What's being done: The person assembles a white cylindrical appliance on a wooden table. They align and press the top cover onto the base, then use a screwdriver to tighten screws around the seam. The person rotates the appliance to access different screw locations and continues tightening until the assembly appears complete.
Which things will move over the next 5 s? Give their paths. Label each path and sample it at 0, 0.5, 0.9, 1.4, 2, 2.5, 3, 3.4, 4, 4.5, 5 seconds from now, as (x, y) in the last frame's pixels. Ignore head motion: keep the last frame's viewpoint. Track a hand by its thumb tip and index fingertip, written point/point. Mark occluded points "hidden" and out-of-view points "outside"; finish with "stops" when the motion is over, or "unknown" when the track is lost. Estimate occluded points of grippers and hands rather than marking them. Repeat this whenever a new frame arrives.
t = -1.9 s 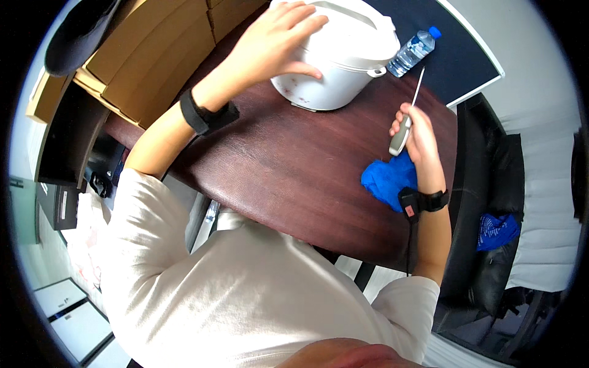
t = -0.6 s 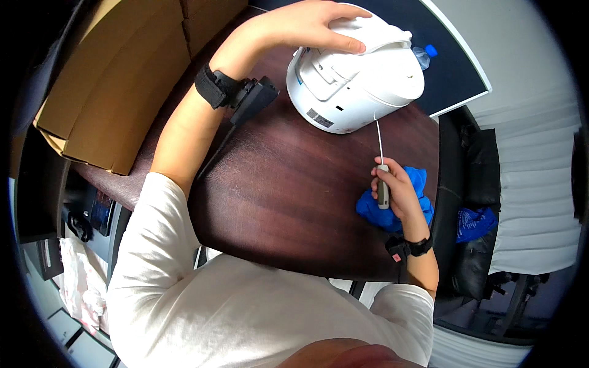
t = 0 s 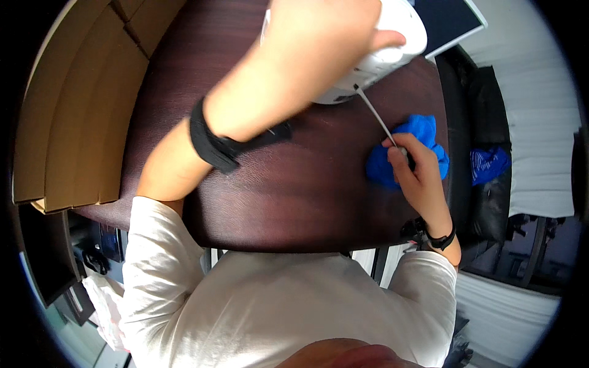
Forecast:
white rice cooker: (354, 48) (351, 52) (365, 58) (350, 56) (346, 57) (345, 53) (344, 55) (344, 55) (344, 55) (336, 52) (334, 50)
screwdriver with gray and white handle: (391, 140) (387, 135) (404, 129) (403, 120) (400, 118) (408, 112) (408, 114) (407, 115) stops
left hand: (381, 30)/(333, 16) (350, 68)/(352, 5) (346, 89)/(369, 14) (346, 88)/(362, 14) (349, 82)/(358, 26) (357, 84)/(358, 24) (359, 85)/(362, 18) (361, 83)/(365, 22) (362, 83)/(366, 24) (359, 75)/(347, 30) (355, 75)/(345, 30)
right hand: (391, 150)/(388, 143) (385, 144)/(389, 154) (403, 132)/(411, 150) (399, 121)/(413, 144) (394, 119)/(407, 143) (401, 113)/(422, 138) (402, 122)/(413, 124) (402, 118)/(416, 137) (402, 128)/(402, 114) (393, 123)/(395, 109) (388, 114)/(407, 138)

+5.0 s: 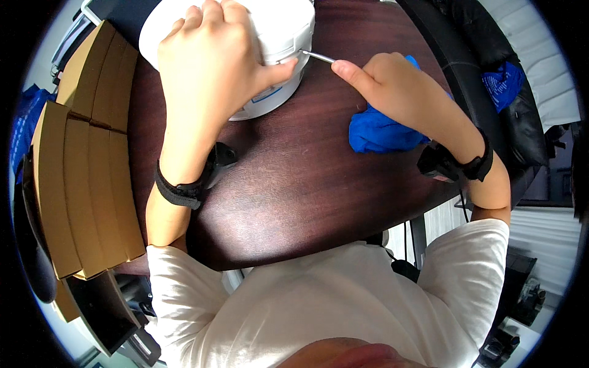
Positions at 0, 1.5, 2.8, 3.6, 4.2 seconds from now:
white rice cooker: (241, 48) (242, 47) (211, 41) (191, 43) (186, 44)
screwdriver with gray and white handle: (356, 70) (347, 110) (338, 90) (323, 32) (320, 14)
left hand: (282, 56)/(234, 25) (289, 54)/(236, 22) (199, 19)/(163, 2) (174, 5)/(144, 14) (154, 24)/(142, 12)
right hand: (331, 76)/(379, 91) (325, 69)/(364, 119) (322, 59)/(340, 104) (304, 34)/(333, 34) (306, 22)/(347, 20)

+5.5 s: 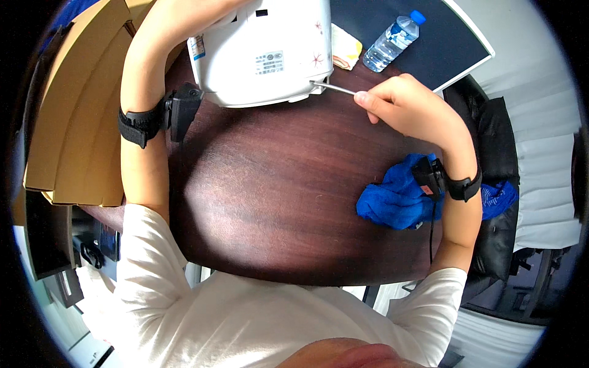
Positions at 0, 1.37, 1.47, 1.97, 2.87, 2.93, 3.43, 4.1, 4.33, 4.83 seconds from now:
white rice cooker: (262, 44) (266, 43) (263, 38) (265, 32) (251, 19) (250, 17) (229, 38) (209, 52) (220, 57) (271, 58)
screwdriver with gray and white handle: (368, 97) (347, 94) (344, 88) (361, 76) (351, 99) (351, 94) (313, 95) (297, 97) (315, 85) (375, 67)
left hand: outside (303, 13)/outside (298, 8)/outside (301, 1)/outside outside outside (212, 6)/outside outside/(139, 4) (143, 24)/(147, 38) (178, 57)/(189, 65)
right hand: (353, 99)/(377, 117) (330, 95)/(357, 108) (326, 87)/(354, 104) (333, 70)/(381, 98) (332, 88)/(362, 108) (330, 85)/(358, 107) (313, 58)/(290, 85) (291, 62)/(283, 90) (309, 54)/(304, 89) (361, 39)/(362, 79)

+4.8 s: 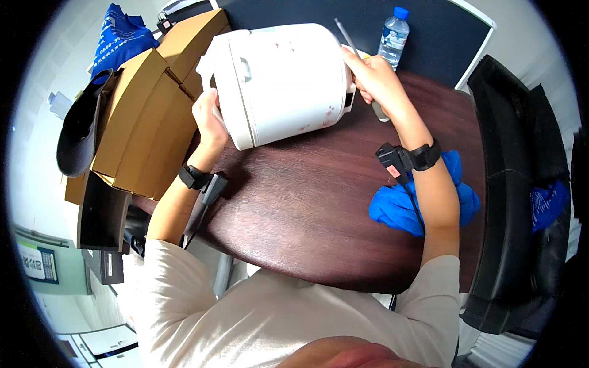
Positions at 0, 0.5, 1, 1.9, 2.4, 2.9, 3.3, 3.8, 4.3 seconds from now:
white rice cooker: (276, 83) (281, 104) (278, 110) (283, 113) (287, 119) (284, 125) (282, 120) (283, 117) (281, 113)
screwdriver with gray and white handle: (363, 72) (370, 90) (362, 91) (374, 186) (384, 198) (349, 210) (368, 199) (349, 198) (360, 194)
left hand: (211, 90)/(221, 95) (185, 76)/(200, 65) (310, 150)/(304, 60) (284, 139)/(314, 46) (304, 135)/(333, 50) (310, 142)/(326, 52) (297, 130)/(330, 52) (291, 124)/(323, 45) (287, 119)/(314, 41)
right hand: (341, 50)/(356, 85) (339, 72)/(367, 111) (331, 81)/(356, 108) (364, 161)/(363, 184) (368, 164)/(369, 191) (347, 157)/(334, 177) (354, 150)/(348, 172) (342, 156)/(337, 175) (346, 151)/(345, 171)

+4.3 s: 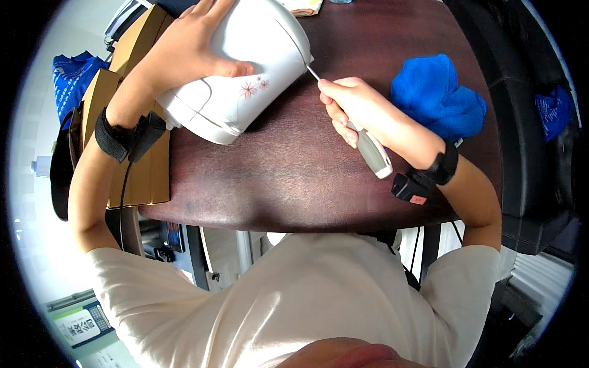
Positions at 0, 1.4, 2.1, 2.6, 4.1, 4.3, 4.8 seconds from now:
white rice cooker: (235, 66) (241, 72) (241, 70) (240, 67) (239, 75) (238, 78) (240, 89)
screwdriver with gray and white handle: (350, 122) (375, 113) (374, 98) (383, 97) (371, 108) (380, 120) (381, 159)
left hand: (243, 70)/outside (250, 72)/(215, 3) (251, 68)/(213, 2) (248, 65)/(210, 1) (266, 86)/(225, 2) (264, 91)/(230, 2) (266, 112)/(250, 22)
right hand: (319, 81)/(325, 102) (332, 79)/(357, 110) (344, 81)/(354, 87) (355, 75)/(351, 90) (370, 89)/(361, 121) (382, 101)/(370, 135) (379, 139)/(367, 166)

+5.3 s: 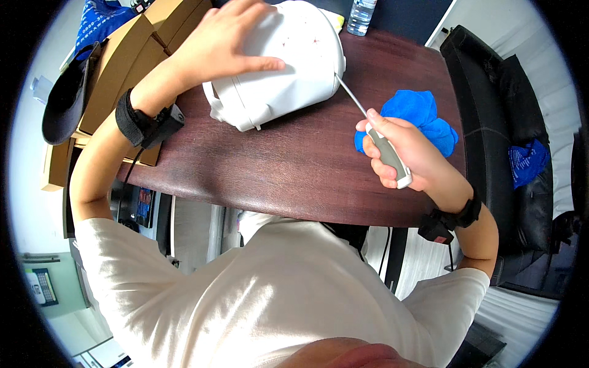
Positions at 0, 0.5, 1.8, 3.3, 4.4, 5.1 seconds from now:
white rice cooker: (274, 63) (277, 65) (276, 64) (283, 62) (304, 41) (310, 51)
screwdriver with gray and white handle: (371, 128) (375, 120) (381, 114) (393, 94) (393, 111) (392, 127)
left hand: (274, 70)/(273, 7) (275, 77)/(253, 7) (277, 76)/(254, 8) (281, 111)/(277, 25) (302, 106)/(322, 45) (315, 81)/(326, 5)
right hand: (372, 106)/(361, 129) (372, 109)/(377, 136) (369, 100)/(383, 136) (391, 84)/(392, 113) (391, 102)/(388, 127) (395, 114)/(385, 143)

